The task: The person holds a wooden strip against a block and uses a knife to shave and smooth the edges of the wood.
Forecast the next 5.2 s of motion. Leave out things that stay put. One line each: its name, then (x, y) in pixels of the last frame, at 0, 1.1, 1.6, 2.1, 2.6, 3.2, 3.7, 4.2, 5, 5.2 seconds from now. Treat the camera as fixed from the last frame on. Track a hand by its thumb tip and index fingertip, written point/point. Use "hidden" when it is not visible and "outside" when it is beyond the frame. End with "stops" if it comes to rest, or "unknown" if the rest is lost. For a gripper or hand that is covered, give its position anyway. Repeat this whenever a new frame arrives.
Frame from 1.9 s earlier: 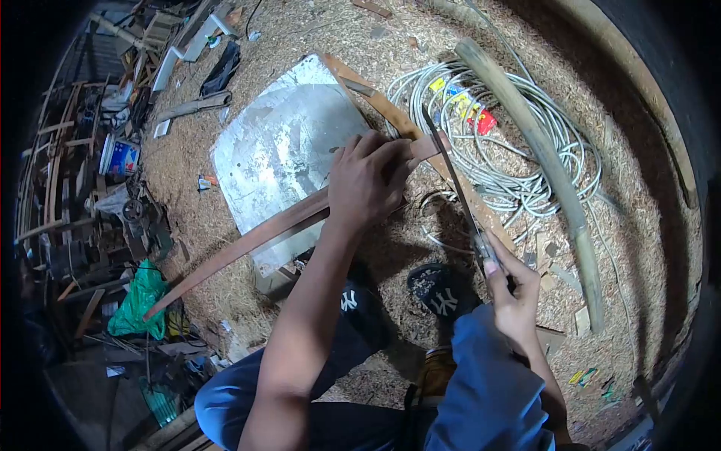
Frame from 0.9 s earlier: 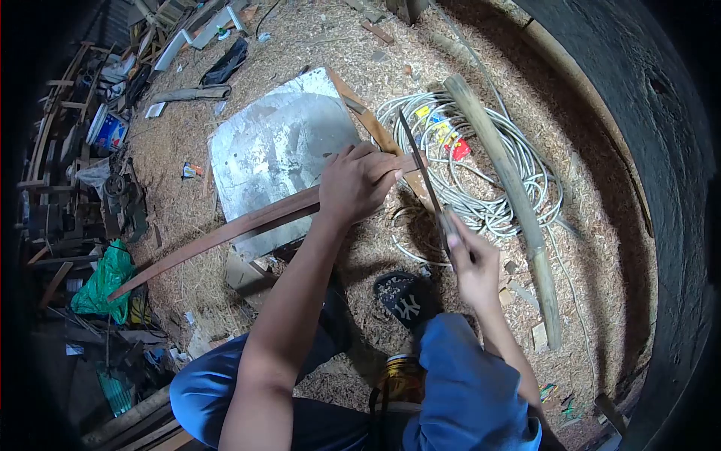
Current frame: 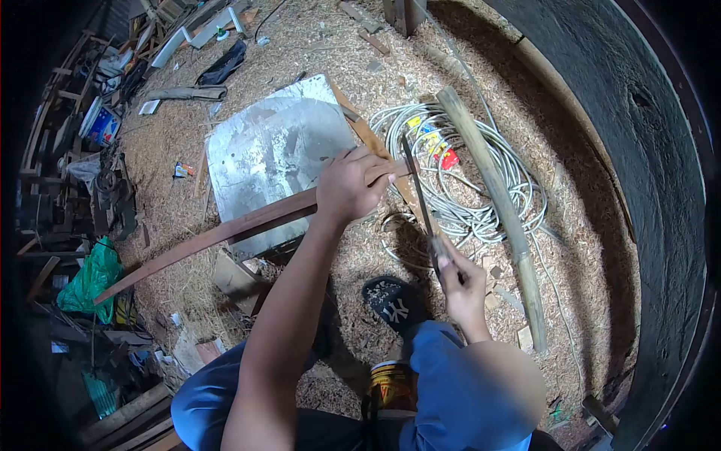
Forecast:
long reddish wooden strip: (265, 215) (268, 215) (278, 217) (287, 210) (290, 210) (283, 210) (279, 209) (275, 211) stops
long-bladed knife: (426, 220) (422, 187) (444, 211) (460, 212) (441, 224) (437, 223) (433, 220) (430, 222) (432, 220) (435, 226)
left hand: (390, 173)/(385, 164) (388, 171)/(387, 163) (386, 161)/(378, 149) (400, 176)/(388, 162) (398, 173)/(385, 164) (395, 145)/(379, 157) (386, 144)/(373, 158) (388, 146)/(373, 159) (385, 143)/(369, 157) (391, 146)/(373, 162)
right hand: (442, 255)/(444, 232) (442, 223)/(440, 204) (465, 243)/(464, 223) (466, 271)/(477, 235) (459, 281)/(461, 245) (459, 276)/(457, 247) (458, 274)/(456, 247) (455, 273)/(451, 249) (460, 265)/(455, 244) (464, 274)/(458, 253)

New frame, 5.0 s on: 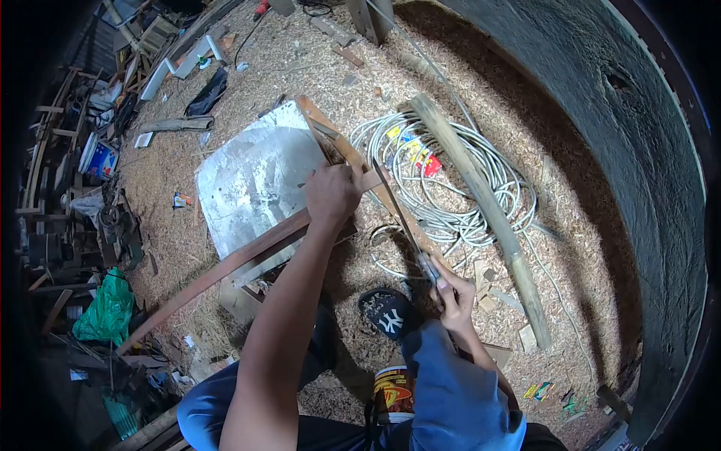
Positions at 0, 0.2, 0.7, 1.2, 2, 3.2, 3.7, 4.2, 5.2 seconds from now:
long-bladed knife: (409, 235) (412, 240) (408, 231) (400, 210) (408, 229) (396, 204) (396, 203) (400, 213) (405, 234)
right hand: (441, 277)/(434, 256) (444, 286)/(437, 265) (439, 272)/(433, 250) (433, 242)/(424, 222) (437, 273)/(430, 253) (425, 238)/(417, 219) (427, 237)/(419, 217) (427, 247)/(420, 226) (431, 271)/(424, 250)

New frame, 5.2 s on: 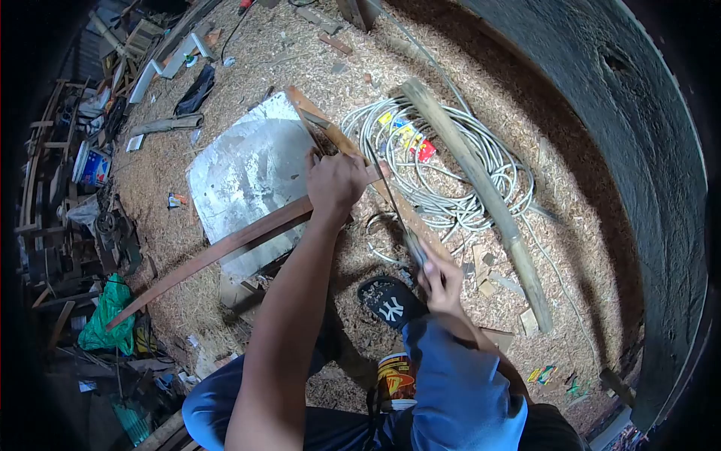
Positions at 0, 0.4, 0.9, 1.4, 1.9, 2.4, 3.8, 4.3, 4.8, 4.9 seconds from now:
long-bladed knife: (401, 221) (395, 200) (399, 213) (402, 221) (405, 230) (409, 238) (407, 229) (413, 236) (411, 236) (402, 211)
right hand: (429, 258)/(421, 237) (424, 236)/(417, 215) (424, 248)/(419, 225) (427, 257)/(422, 235) (430, 268)/(425, 245) (434, 277)/(429, 256) (435, 269)/(429, 247) (440, 277)/(434, 257) (438, 276)/(432, 256) (430, 247)/(424, 226)

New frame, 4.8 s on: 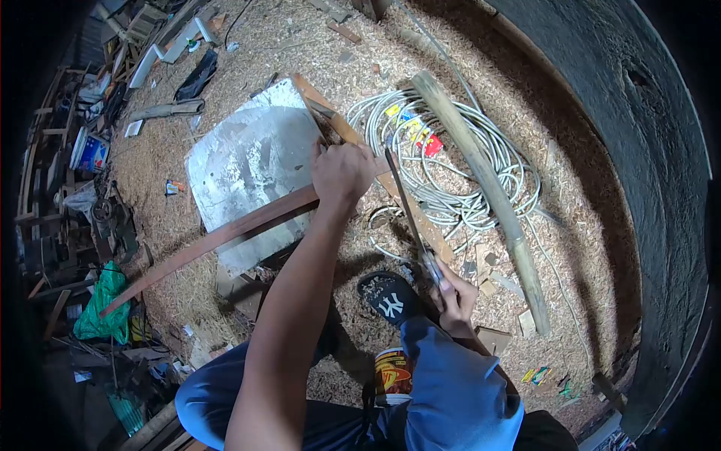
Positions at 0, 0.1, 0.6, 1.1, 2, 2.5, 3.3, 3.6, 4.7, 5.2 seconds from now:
long reddish wooden strip: (258, 218) (259, 217) (262, 216) (260, 215) (261, 216) (261, 214) (260, 214) (259, 214) (267, 209) (270, 208)
long-bladed knife: (417, 235) (409, 208) (402, 190) (399, 184) (404, 192) (402, 185) (413, 225) (405, 198) (445, 192) (439, 198)
right hand: (443, 277)/(437, 256) (437, 247)/(431, 224) (431, 230)/(425, 206) (427, 219)/(421, 198) (432, 223)/(426, 200) (428, 222)/(422, 199) (438, 262)/(431, 240) (431, 236)/(425, 213) (465, 231)/(460, 206) (461, 243)/(457, 219)

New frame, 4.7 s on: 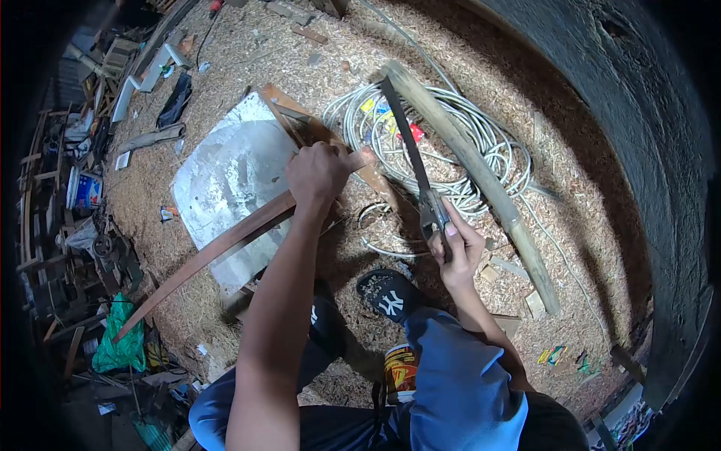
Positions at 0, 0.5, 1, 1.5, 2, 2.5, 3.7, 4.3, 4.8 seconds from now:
long reddish wooden strip: (249, 225) (252, 224) (253, 224) (247, 228) (247, 230) (242, 210) (251, 222) stops
long-bladed knife: (424, 184) (418, 190) (395, 208) (396, 214) (397, 204) (388, 186) (387, 175) (402, 209) (406, 219)
right hand: (449, 222)/(442, 196) (447, 235)/(441, 210) (427, 252)/(419, 225) (431, 258)/(422, 232) (436, 245)/(425, 222) (413, 229)/(408, 205) (415, 208)/(407, 183) (452, 252)/(423, 222) (452, 260)/(427, 231)

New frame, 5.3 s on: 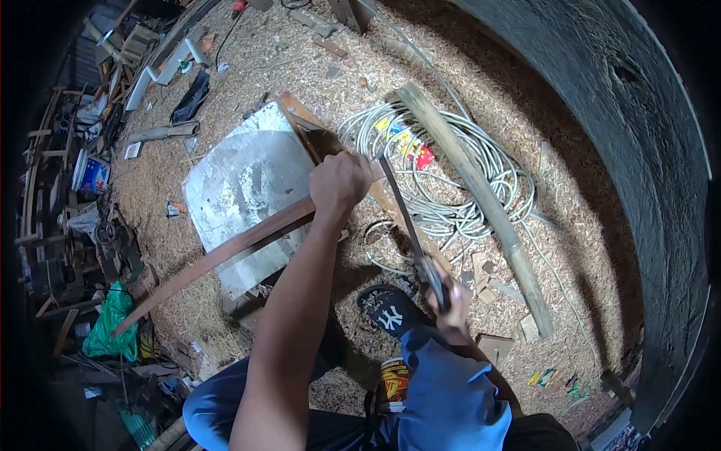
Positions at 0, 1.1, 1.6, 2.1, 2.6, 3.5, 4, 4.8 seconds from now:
long-bladed knife: (415, 241) (407, 223) (400, 201) (438, 207) (412, 221) (406, 228) (403, 216) (410, 243)
left hand: (359, 149)/(348, 166) (362, 155)/(351, 171) stops
right hand: (460, 277)/(435, 255) (426, 260)/(426, 236) (421, 241)/(418, 220) (465, 259)/(458, 229) (435, 274)/(434, 244) (432, 269)/(429, 244) (424, 256)/(424, 232) (431, 287)/(430, 264)

